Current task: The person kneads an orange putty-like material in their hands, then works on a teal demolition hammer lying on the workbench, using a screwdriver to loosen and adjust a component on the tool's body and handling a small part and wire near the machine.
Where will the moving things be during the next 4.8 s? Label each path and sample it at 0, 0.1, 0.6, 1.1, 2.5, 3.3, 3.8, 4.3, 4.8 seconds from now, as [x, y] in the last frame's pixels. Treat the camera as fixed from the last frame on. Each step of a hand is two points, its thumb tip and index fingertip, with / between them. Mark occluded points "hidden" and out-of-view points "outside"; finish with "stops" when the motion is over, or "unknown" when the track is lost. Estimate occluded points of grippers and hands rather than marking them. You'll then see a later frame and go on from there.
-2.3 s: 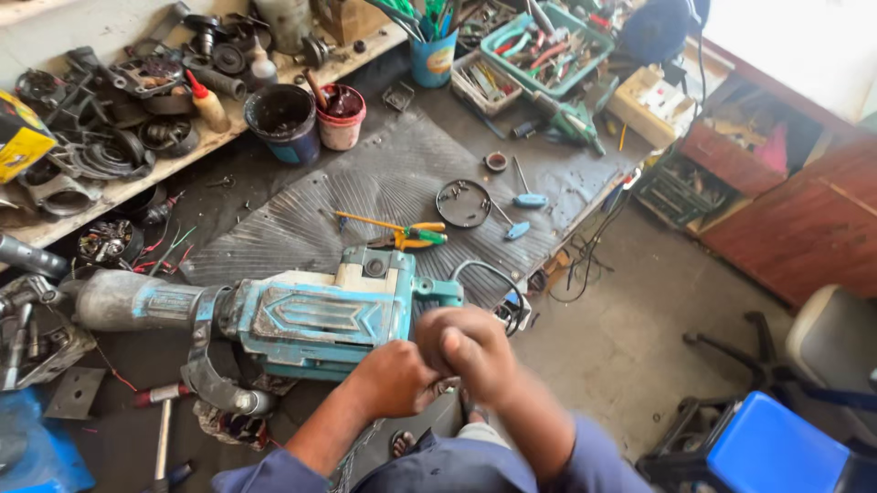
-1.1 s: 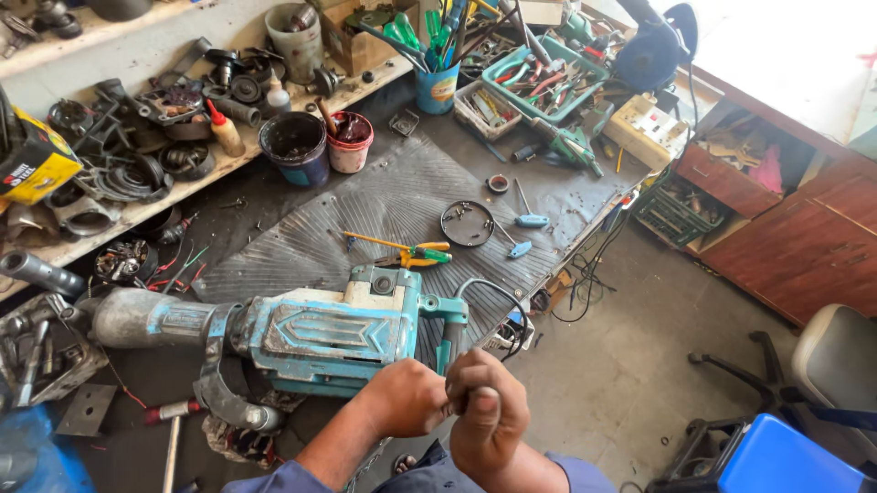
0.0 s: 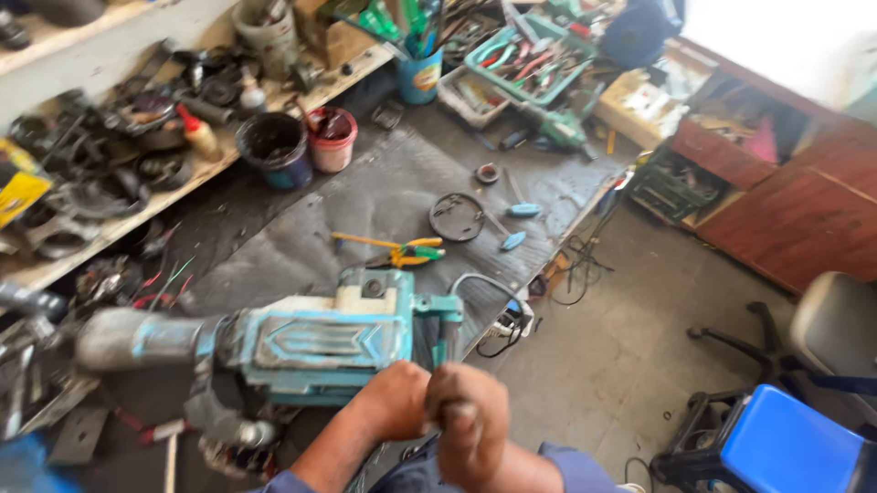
orange-handled screwdriver: hidden hidden hidden hidden outside [476, 482] [510, 471] outside [503, 486]
left hand: [435, 414]/[423, 415] [442, 407]/[431, 407] [442, 408]/[437, 412] [448, 427]/[443, 425] [416, 481]/[428, 469] outside/[435, 463] outside/[553, 451] outside outside
right hand: [471, 407]/[441, 416] [450, 398]/[431, 413] [487, 365]/[458, 372] [462, 386]/[460, 417] outside outside/[460, 466] outside/[499, 475] outside/[498, 484] [502, 489]/[483, 473]

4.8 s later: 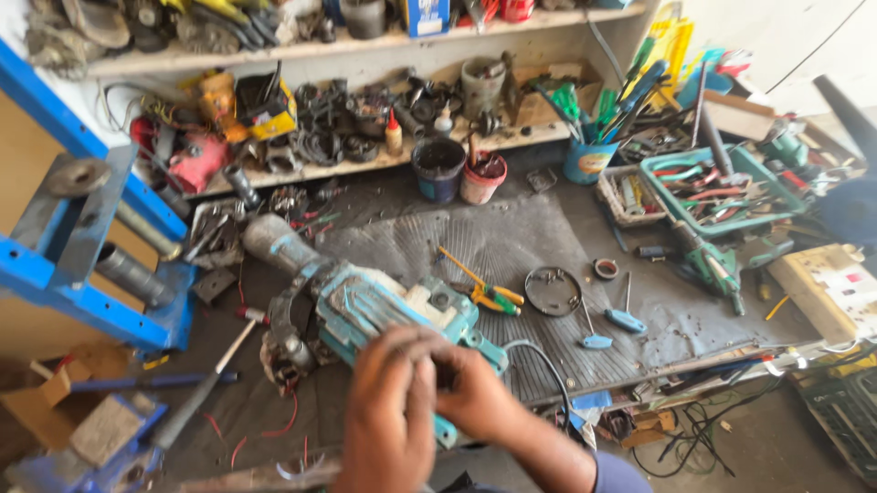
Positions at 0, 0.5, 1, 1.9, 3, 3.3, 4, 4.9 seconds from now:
orange-handled screwdriver: [411, 367] [410, 362] [420, 373] [437, 393] hidden hidden hidden hidden
left hand: [428, 363]/[433, 345] [396, 350]/[410, 355] [430, 359]/[434, 378] [440, 357]/[452, 369] [433, 354]/[449, 362] [434, 385]/[432, 405] [436, 365]/[447, 369] [445, 385]/[451, 380]
right hand: [414, 387]/[409, 368] [415, 410]/[401, 397] [423, 427]/[417, 412] [438, 419]/[432, 404] [437, 420]/[439, 413] [438, 427]/[433, 415] [433, 415]/[427, 399] [437, 419]/[429, 401]

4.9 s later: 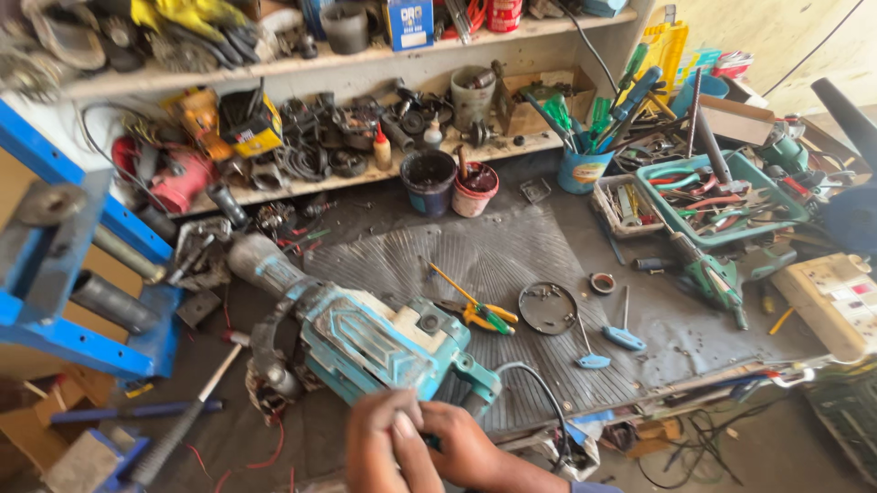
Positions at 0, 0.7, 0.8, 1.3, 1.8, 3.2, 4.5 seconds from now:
left hand: [399, 425]/[410, 416] [442, 420]/[438, 421] [396, 436]/[415, 461] [380, 399]/[389, 385] [361, 368]/[387, 378] [394, 404]/[391, 423] [361, 405]/[374, 423]
right hand: [409, 447]/[402, 427] [408, 455]/[406, 440] [408, 457]/[404, 432] [407, 451]/[400, 436] [400, 449]/[400, 436] [399, 466]/[394, 444] [449, 457]/[432, 437]

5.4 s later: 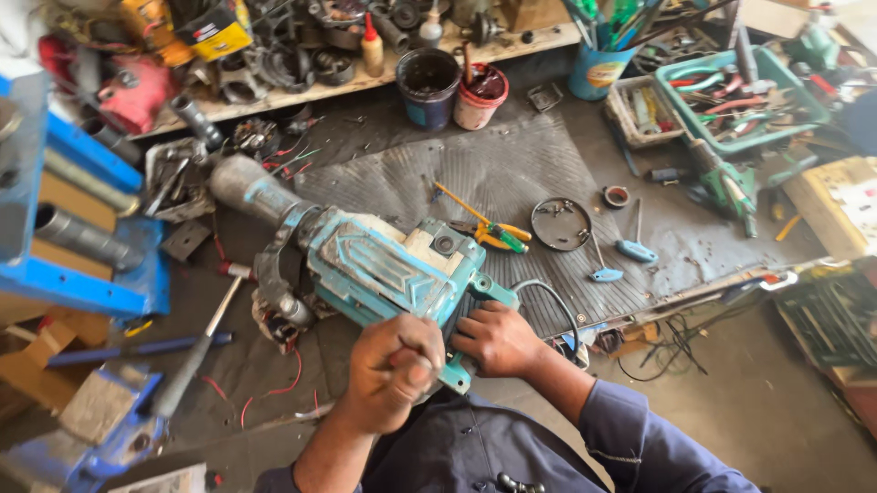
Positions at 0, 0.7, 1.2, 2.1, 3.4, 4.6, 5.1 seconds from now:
teal demolition hammer: [363, 257] [363, 257] [363, 257] [345, 266] [363, 262] [389, 262] [395, 261]
orange-handled screwdriver: [407, 362] [415, 373] [302, 323] [256, 272] [440, 263] [424, 170] [424, 170]
left hand: [425, 368]/[432, 363] [384, 357]/[384, 336] [257, 303]/[287, 301] [227, 264]/[221, 241] [513, 233]/[517, 206] [571, 304]/[542, 263] [563, 312]/[554, 282]
right hand: [470, 361]/[462, 345] [460, 357]/[455, 330] [447, 383]/[446, 367] [419, 371]/[422, 356] [512, 342]/[509, 331] [616, 222]/[616, 213] [569, 298]/[563, 284]

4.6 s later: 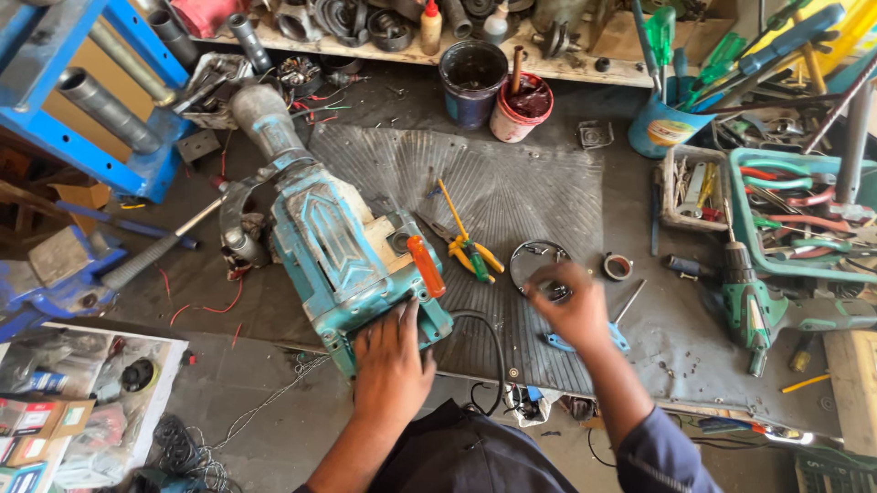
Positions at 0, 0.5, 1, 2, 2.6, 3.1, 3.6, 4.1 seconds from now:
teal demolition hammer: [326, 236] [319, 239] [297, 232] [247, 214] [237, 216] [248, 222] [254, 218] [261, 207]
left hand: [429, 352]/[411, 298] [397, 355]/[392, 322] [348, 366]/[345, 341] [277, 314]/[282, 290] [268, 323]/[273, 297] [288, 326]/[294, 289] [325, 309]/[329, 294] [339, 307]/[342, 278]
right hand: [531, 291]/[536, 282] [428, 346]/[430, 329] [370, 313]/[369, 301] [325, 305]/[327, 293] [320, 303]/[330, 302] [323, 298]/[335, 306] [510, 344]/[534, 338] [489, 360]/[516, 324]

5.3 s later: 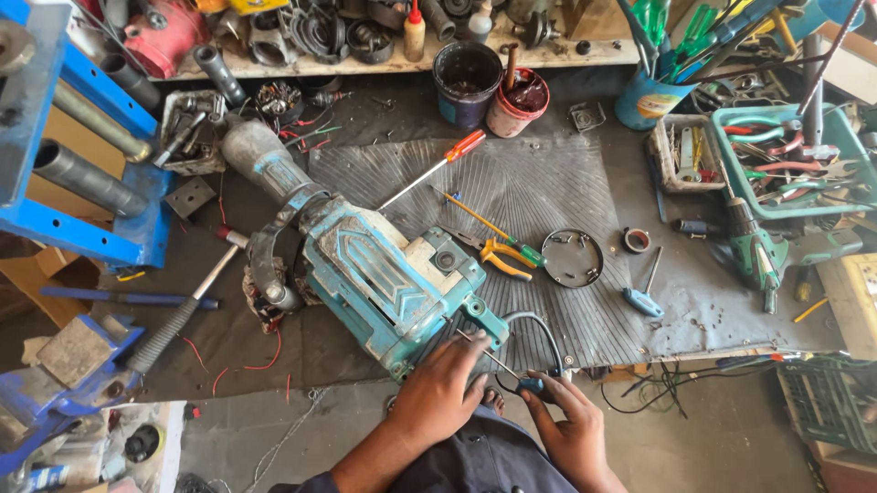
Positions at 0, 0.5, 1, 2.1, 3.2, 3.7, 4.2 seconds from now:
left hand: [485, 379]/[484, 336] [483, 379]/[473, 324] [488, 390]/[492, 335] [486, 392]/[475, 322] [486, 387]/[471, 315] stops
right hand: [526, 394]/[534, 372] [521, 389]/[525, 365] [534, 372]/[526, 372] [526, 399]/[525, 389] [522, 402]/[532, 381] [521, 392]/[530, 384] [527, 382]/[527, 384]

